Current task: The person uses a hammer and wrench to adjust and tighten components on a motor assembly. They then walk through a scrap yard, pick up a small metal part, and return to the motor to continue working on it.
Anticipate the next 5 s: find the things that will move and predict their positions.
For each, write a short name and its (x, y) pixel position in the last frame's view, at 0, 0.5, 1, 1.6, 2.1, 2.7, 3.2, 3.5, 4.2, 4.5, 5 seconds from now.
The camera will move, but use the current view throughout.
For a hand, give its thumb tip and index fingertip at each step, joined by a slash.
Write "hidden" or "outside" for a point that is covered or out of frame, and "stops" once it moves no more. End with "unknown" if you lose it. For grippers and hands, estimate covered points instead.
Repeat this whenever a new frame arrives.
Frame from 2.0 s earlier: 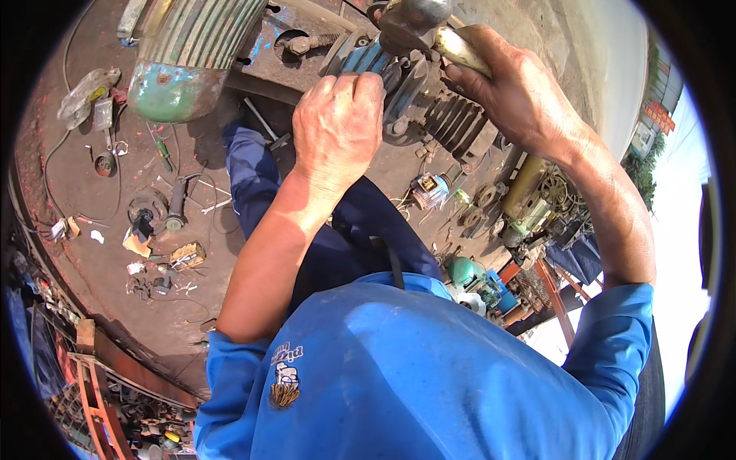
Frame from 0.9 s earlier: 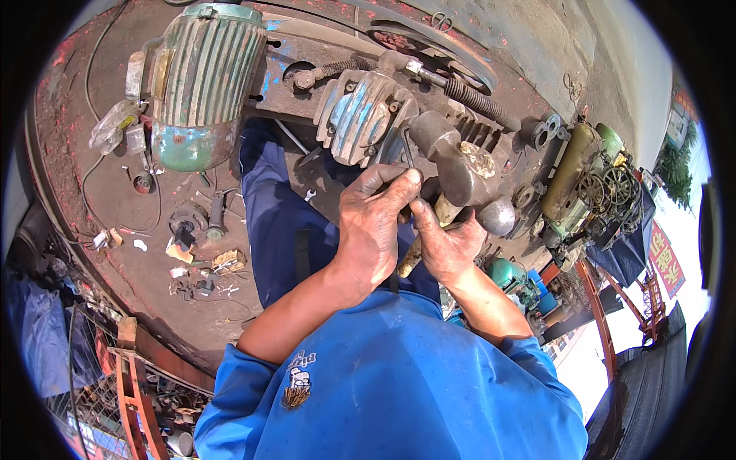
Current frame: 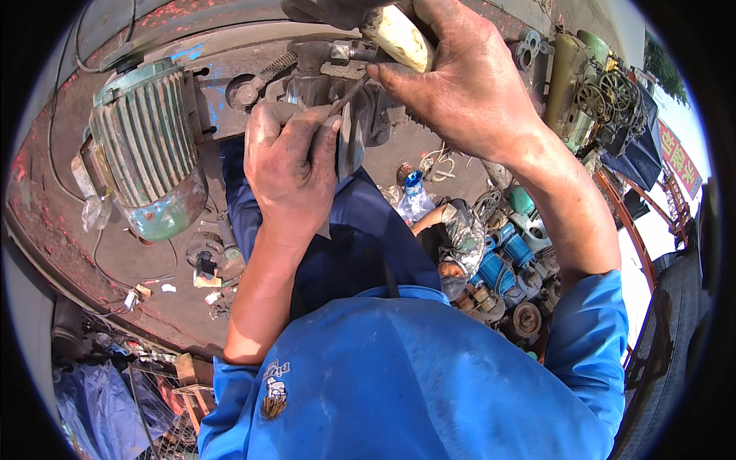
ball-peen hammer with pale wooden handle: (397, 37) (382, 28) (368, 23) (411, 86) (414, 154) (410, 141) (381, 170) (403, 164) (431, 165) (440, 177) (445, 197)
thin steel hex key: (350, 94) (338, 87) (342, 90) (351, 112) (356, 137) (352, 138) (337, 143) (353, 153) (314, 123) (325, 117) (323, 113)
left hand: (333, 128)/(328, 112) (326, 126)/(319, 112) (327, 123)/(323, 109) (319, 130)/(324, 109) (332, 143)/(331, 125) (317, 146)/(323, 122) (315, 153)/(324, 123) (326, 160)/(339, 134) (293, 146)/(288, 136) (294, 155)/(300, 135) (280, 143)/(293, 128)
right hand: (366, 60)/(381, 13) (355, 47)/(367, 4) (359, 41)/(357, 12) (385, 105)/(412, 60) (379, 161)/(401, 132) (376, 160)/(397, 114) (336, 176)/(375, 150) (362, 180)/(384, 146) (397, 173)/(418, 137) (405, 188)/(428, 147) (414, 207)/(427, 178)

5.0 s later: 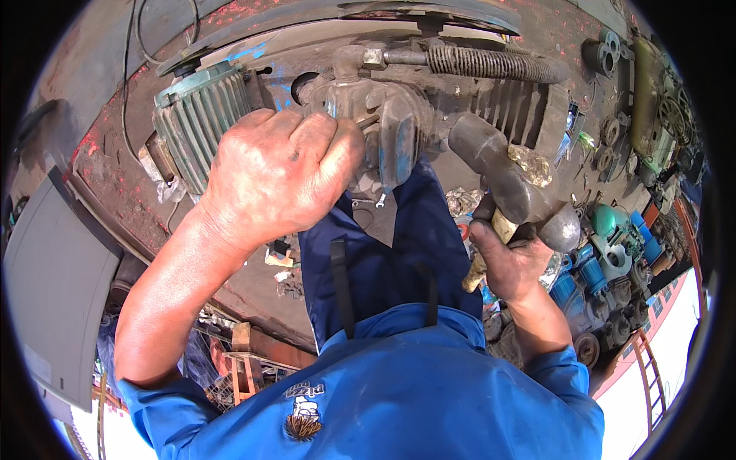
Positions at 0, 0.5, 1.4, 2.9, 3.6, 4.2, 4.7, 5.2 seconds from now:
ball-peen hammer with pale wooden handle: (506, 221) (528, 217) (539, 219) (515, 219) (520, 232) (500, 214) (445, 217) (426, 189)
thin steel hex key: (367, 122) (344, 130) hidden (349, 133) (358, 130) (362, 131) (373, 127) (365, 125)
left hand: (322, 153)/(333, 139) (339, 150)/(328, 144) (346, 127)/(327, 152) (296, 141)/(319, 106) (316, 145)/(305, 130) (354, 146)/(329, 160) (350, 143)/(335, 130) (325, 140)/(298, 130)
right hand: (470, 228)/(489, 197) (482, 229)/(507, 187) (468, 228)/(497, 186) (459, 234)/(476, 204) (458, 234)/(477, 207) (461, 236)/(480, 206) (456, 237)/(461, 218) (449, 217)/(448, 206)

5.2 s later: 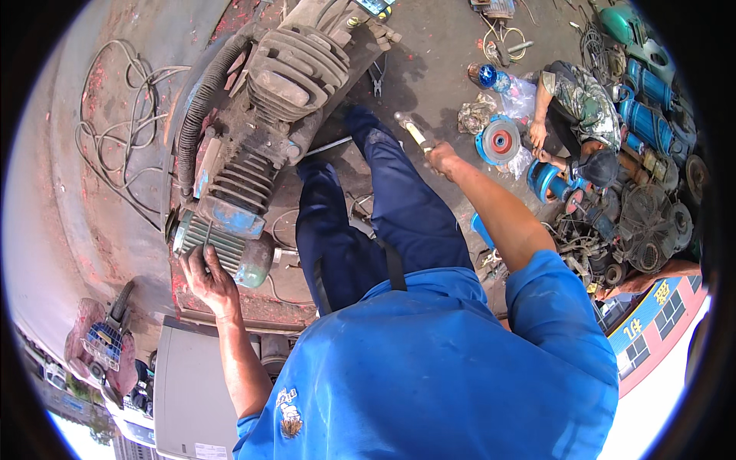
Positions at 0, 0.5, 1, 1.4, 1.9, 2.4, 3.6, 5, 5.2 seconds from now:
ball-peen hammer with pale wooden handle: (419, 137) (395, 107) stops
thin steel hex key: (212, 226) (217, 221) (221, 216) (211, 241) hidden hidden hidden hidden (220, 237)
left hand: (207, 246)/(203, 246) (205, 241)/(207, 244) (217, 219)/(225, 231) (215, 240)/(203, 235) (211, 242)/(204, 238) (203, 224)/(197, 224) (191, 210)/(196, 221) (202, 217)/(218, 223) (214, 244)/(198, 236)
right hand: (426, 155)/(421, 146) (436, 144)/(430, 134) (261, 242)/(255, 221) (306, 261)/(302, 239) (338, 264)/(336, 245) (409, 261)/(408, 245) (413, 297)/(416, 286) (401, 300)/(405, 288) (400, 302)/(404, 291)

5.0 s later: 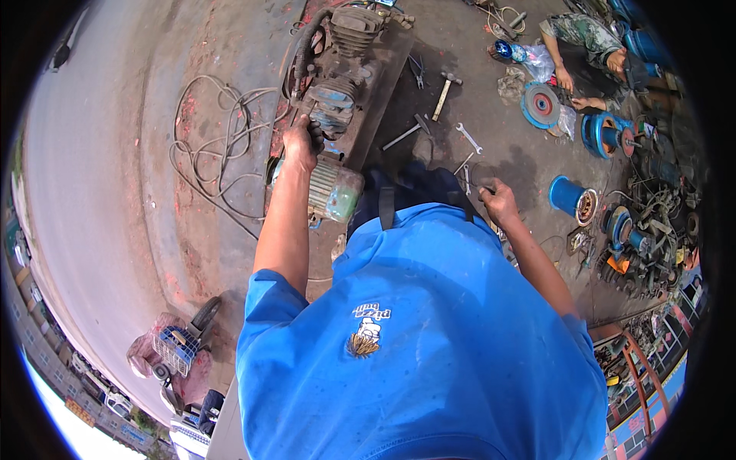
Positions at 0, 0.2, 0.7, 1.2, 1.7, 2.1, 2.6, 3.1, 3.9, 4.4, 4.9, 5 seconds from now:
thin steel hex key: hidden (316, 120) (309, 111) (310, 115) (301, 115) (306, 117) (297, 117) (309, 117) (311, 111) (300, 131) hidden hidden
left hand: (302, 115)/(314, 125) (311, 122)/(298, 123) (307, 118)/(292, 123) (311, 121)/(294, 124) (298, 122)/(286, 130) (311, 125)/(294, 126) (293, 124)/(296, 128) (297, 128)/(305, 132) (309, 122)/(304, 127) (290, 132)/(300, 138) (310, 135)/(303, 122) (308, 128)/(301, 122)
right hand: (483, 189)/(484, 182) (483, 191)/(484, 186) (485, 198)/(489, 193) (489, 204)/(489, 198) (490, 210)/(493, 202) (493, 207)/(495, 199) (452, 174)/(453, 165) (310, 114)/(310, 128) (305, 119)/(301, 124) (302, 122)/(302, 127) (308, 112)/(306, 117) (308, 111)/(305, 116)

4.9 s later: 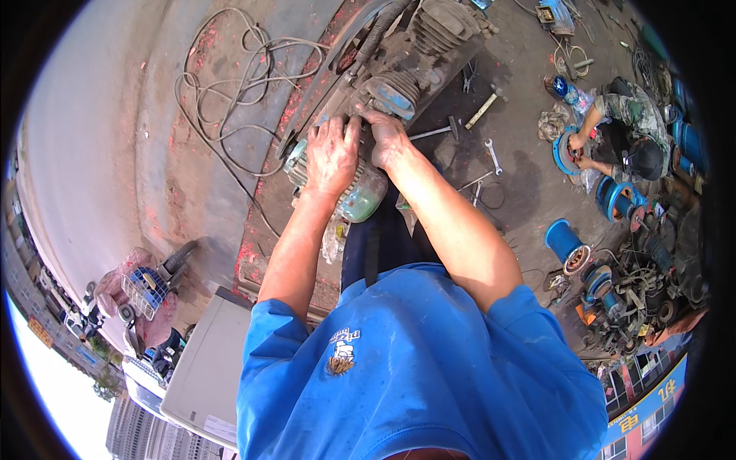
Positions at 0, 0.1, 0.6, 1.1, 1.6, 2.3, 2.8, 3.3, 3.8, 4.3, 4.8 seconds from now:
left hand: (356, 137)/(354, 120) (357, 129)/(351, 118) (358, 124)/(341, 119) (353, 132)/(349, 116) (345, 116)/(348, 122) (346, 115)/(345, 120) (345, 125)/(341, 114) (343, 130)/(336, 114) (350, 130)/(341, 123) (331, 117)/(337, 125) (351, 137)/(336, 118)
right hand: (360, 104)/(355, 109) (361, 104)/(354, 107) (361, 102)/(353, 104) (361, 103)/(353, 105) (361, 105)/(352, 106) (359, 108)/(352, 108) (354, 103)/(351, 103) (355, 104)/(350, 105) (358, 105)/(350, 106) (348, 106)/(343, 115) (345, 105)/(340, 115)

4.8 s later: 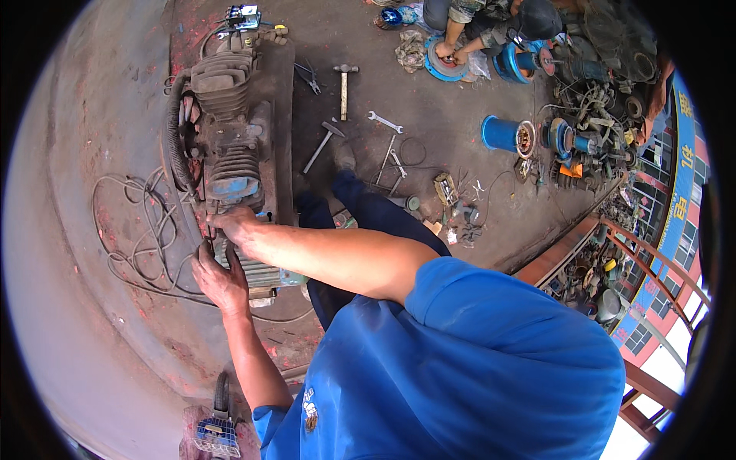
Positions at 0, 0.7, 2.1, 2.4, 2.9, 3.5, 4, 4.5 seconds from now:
thin steel hex key: (210, 235) hidden (272, 236) (293, 224) (296, 223) (283, 192) (495, 153) (584, 187)
dark steel cylinder-head bolt: hidden hidden hidden hidden hidden (257, 226) (458, 161) (576, 173)
left hand: (228, 243)/(206, 240) (225, 245)/(211, 235) (224, 199)/(220, 202) (230, 201)/(220, 205) (231, 203)/(217, 208) (258, 235)/(253, 233) (463, 173)/(457, 152) (572, 170)/(572, 163)
right hand: (210, 217)/(214, 225) (217, 212)/(217, 216) (268, 243)/(276, 240) (291, 233)/(302, 233) (296, 232)/(305, 231) (287, 204)/(288, 198) (479, 159)/(472, 157) (583, 182)/(577, 180)

